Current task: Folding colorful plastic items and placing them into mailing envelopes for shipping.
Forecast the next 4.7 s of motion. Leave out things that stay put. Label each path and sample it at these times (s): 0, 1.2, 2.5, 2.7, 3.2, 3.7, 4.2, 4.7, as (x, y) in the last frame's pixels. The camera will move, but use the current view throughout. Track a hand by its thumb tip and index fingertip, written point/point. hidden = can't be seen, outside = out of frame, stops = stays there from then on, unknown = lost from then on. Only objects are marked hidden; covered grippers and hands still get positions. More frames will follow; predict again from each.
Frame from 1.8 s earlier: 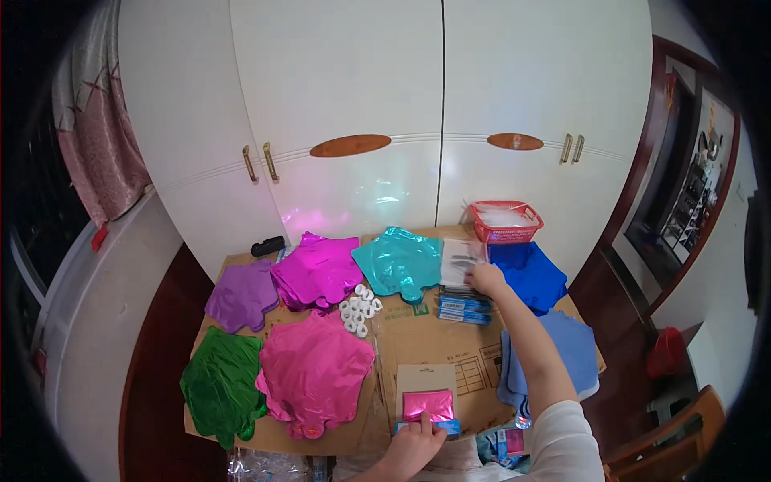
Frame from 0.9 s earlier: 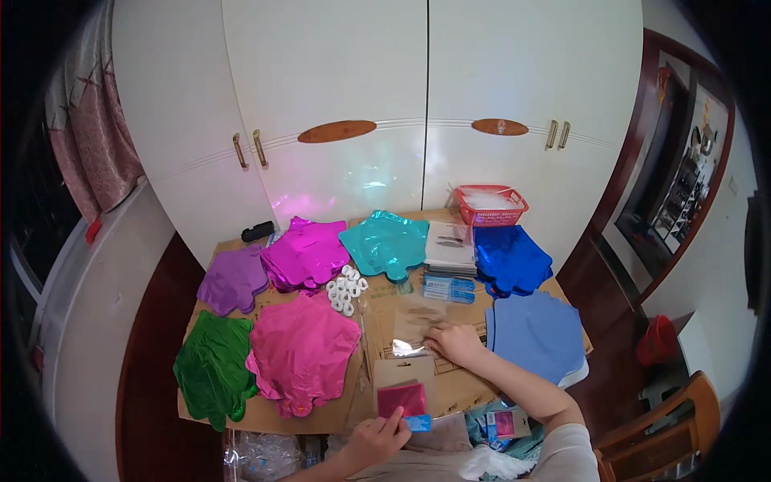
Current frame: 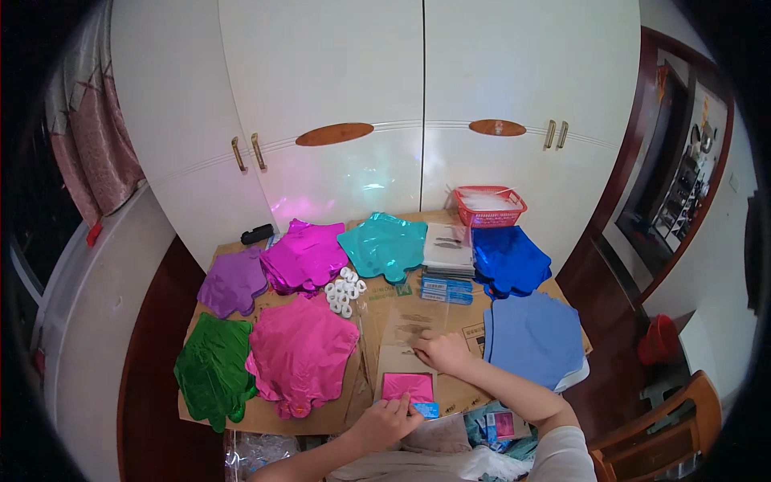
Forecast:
folded pink foil balloons with backing card and blue label: (407, 382) (407, 363) (404, 350) (403, 351) (402, 346) (403, 349) (410, 353) (401, 348)
left hand: (406, 418)/(408, 411) (407, 394)/(407, 390) (379, 375)/(381, 375) (377, 373)/(378, 374) (378, 373)/(384, 376) (384, 371)/(383, 365) (390, 375)/(386, 372) (373, 368)/(377, 369)
right hand: (420, 351)/(421, 349) (423, 360)/(423, 356) (424, 374)/(417, 363) (423, 374)/(416, 364) (424, 371)/(420, 361) (423, 370)/(420, 361) (418, 370)/(423, 359) (427, 367)/(420, 363)

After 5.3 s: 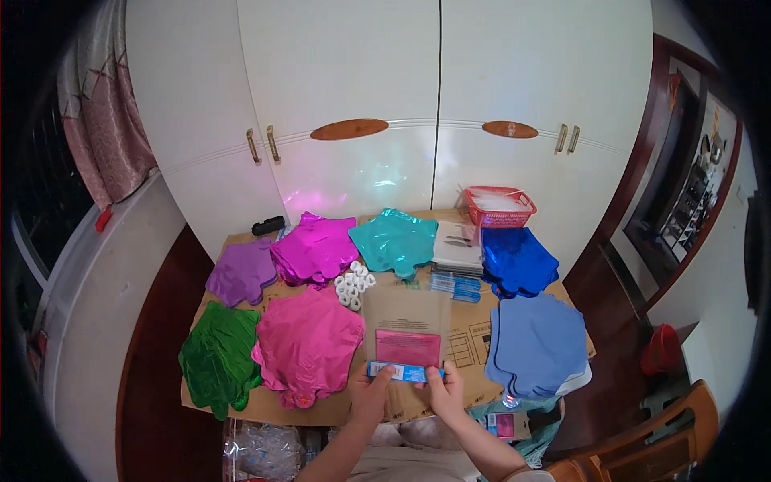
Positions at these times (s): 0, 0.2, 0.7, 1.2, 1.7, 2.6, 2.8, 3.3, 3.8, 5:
folded pink foil balloons with backing card and blue label: (407, 342) (400, 339) (405, 345) (390, 337) (402, 349) (397, 385) (396, 391) (397, 378) (421, 364) (419, 361)
clear plastic packaging bag: (407, 327) (398, 322) (402, 331) (385, 324) (402, 338) (401, 381) (400, 387) (400, 374) (423, 361) (421, 358)
left hand: (389, 366)/(389, 364) (383, 365)/(380, 362) (391, 369)/(391, 365) (379, 365)/(378, 360) (393, 380)/(389, 372) (368, 403)/(367, 390) (365, 407)/(367, 397) (370, 398)/(368, 389) (381, 392)/(373, 372) (390, 370)/(387, 366)
right hand: (427, 368)/(425, 370) (423, 372)/(419, 361) (430, 362)/(426, 362) (425, 370)/(416, 371) (427, 375)/(422, 375) (447, 367)/(441, 367) (447, 377)/(441, 377) (444, 363)/(444, 360) (447, 335)/(445, 337) (413, 372)/(410, 357)

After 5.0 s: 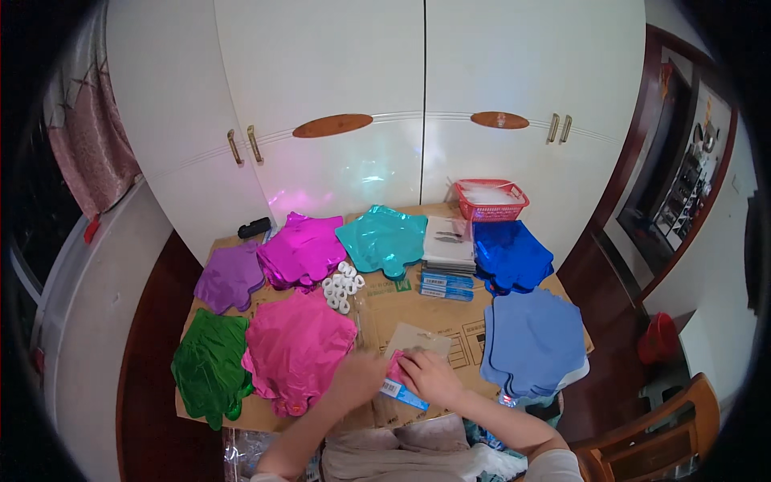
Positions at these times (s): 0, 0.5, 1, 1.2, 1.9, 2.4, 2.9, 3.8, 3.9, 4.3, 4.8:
folded pink foil balloons with backing card and blue label: (411, 364) (408, 367) (408, 364) (406, 363) (404, 366) (403, 366) (402, 367) (397, 373) (397, 375) (397, 373) (407, 381)
clear plastic packaging bag: (413, 360) (411, 362) (410, 360) (408, 361) (406, 362) (404, 364) (403, 362) (396, 371) (396, 372) (396, 370) (406, 375)
left hand: (381, 374)/(379, 370) (408, 281)/(407, 283) (368, 378)/(376, 360) (353, 438)/(364, 423) (370, 400)/(373, 391) (412, 424)/(411, 418) (423, 418)/(422, 414) (366, 424)/(375, 418) (370, 422)/(372, 417) (379, 410)/(366, 404) (395, 415)/(390, 404)
right hand: (406, 375)/(401, 360) (404, 387)/(403, 374) (401, 397)/(400, 376) (401, 397)/(401, 385) (401, 396)/(402, 382) (413, 390)/(405, 386) (413, 394)/(406, 388) (426, 415)/(422, 403) (424, 418)/(423, 404) (416, 402)/(424, 378) (422, 408)/(426, 386)

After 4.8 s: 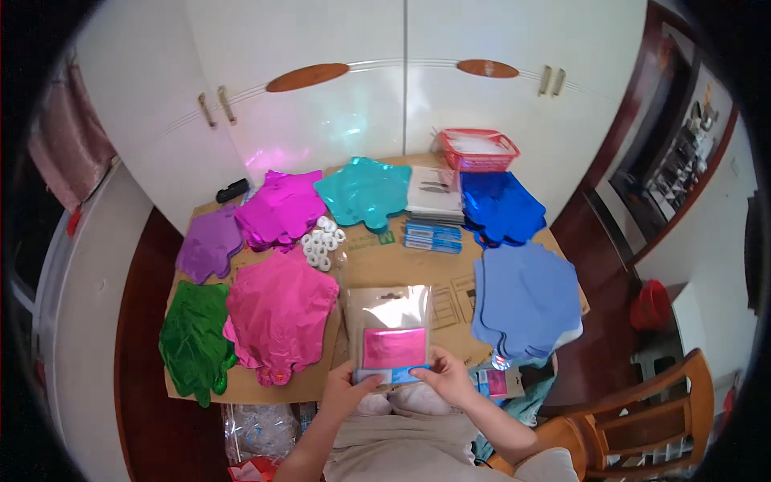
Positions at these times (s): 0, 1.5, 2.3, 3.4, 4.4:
pink star foil balloon: (281, 312) (281, 312) (281, 309) (282, 288) (531, 293)
left hand: (382, 378)/(377, 367) (259, 426)/(262, 427) (201, 417)/(205, 421) (275, 367)/(267, 349) (387, 387)/(387, 376)
right hand: (410, 371)/(413, 346) (330, 401)/(319, 388) (262, 352)/(267, 347) (297, 266)/(295, 268) (490, 328)/(494, 323)

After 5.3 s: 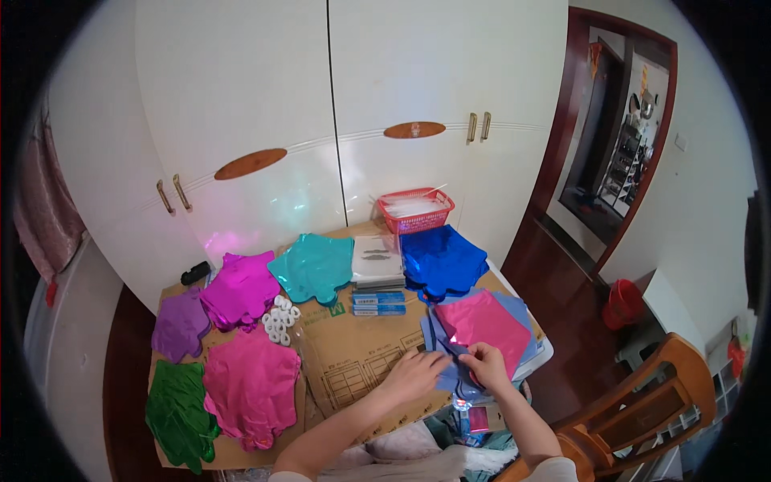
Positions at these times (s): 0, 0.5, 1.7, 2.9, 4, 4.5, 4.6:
pink star foil balloon: (485, 331) hidden (444, 255) (518, 165) (328, 262) (304, 268) (300, 269)
grey-blue star foil balloon: (477, 340) (547, 279) (453, 257) hidden hidden hidden hidden
dark blue star foil balloon: (443, 260) (443, 260) (443, 260) (504, 175) (294, 263) (313, 230) (349, 195)
teal star foil balloon: (312, 266) (312, 266) (312, 266) (312, 266) (309, 274) (325, 254) (347, 226)
left hand: (436, 380)/(446, 363) (435, 379)/(448, 368) (438, 381)/(452, 370) (425, 292)/(426, 277) (299, 309)/(294, 301) (307, 305)/(306, 298) (312, 303)/(312, 296)
right hand: (461, 358)/(466, 357) (581, 248)/(577, 246) (418, 288)/(419, 282) (493, 179)/(495, 172) (307, 294)/(311, 293) (339, 238)/(342, 240) (371, 204)/(372, 207)

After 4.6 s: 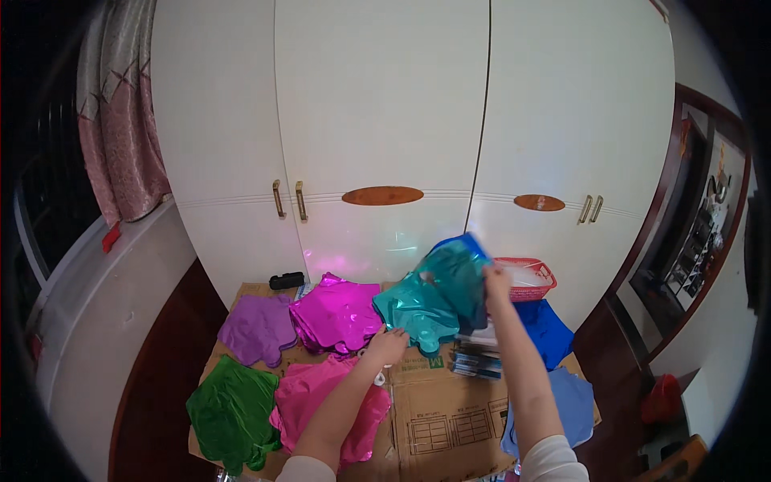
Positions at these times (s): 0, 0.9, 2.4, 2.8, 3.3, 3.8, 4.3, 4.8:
pink star foil balloon: (400, 311) (355, 310) (276, 286) (270, 325) (274, 322) (298, 311) (262, 315) (240, 398)
dark blue star foil balloon: (466, 253) (313, 307) (256, 276) (232, 329) (237, 321) (265, 299) (217, 300) (194, 405)
magenta star foil balloon: (336, 313) (310, 317) hidden hidden hidden hidden hidden hidden
purple star foil balloon: (257, 329) (257, 329) (257, 329) (256, 340) (256, 355) (256, 325) hidden hidden
left hand: (402, 346)/(402, 339) (319, 361)/(310, 355) (279, 365)/(273, 353) (245, 378)/(237, 369) (252, 367)/(244, 354) (255, 363)/(259, 355) (225, 380)/(219, 368) (217, 451)/(216, 443)
right hand: (483, 267)/(484, 270) (331, 345)/(330, 340) (264, 325)/(263, 323) (255, 361)/(258, 360) (254, 354)/(258, 348) (271, 314)/(273, 317) (245, 345)/(239, 339) (231, 448)/(232, 443)

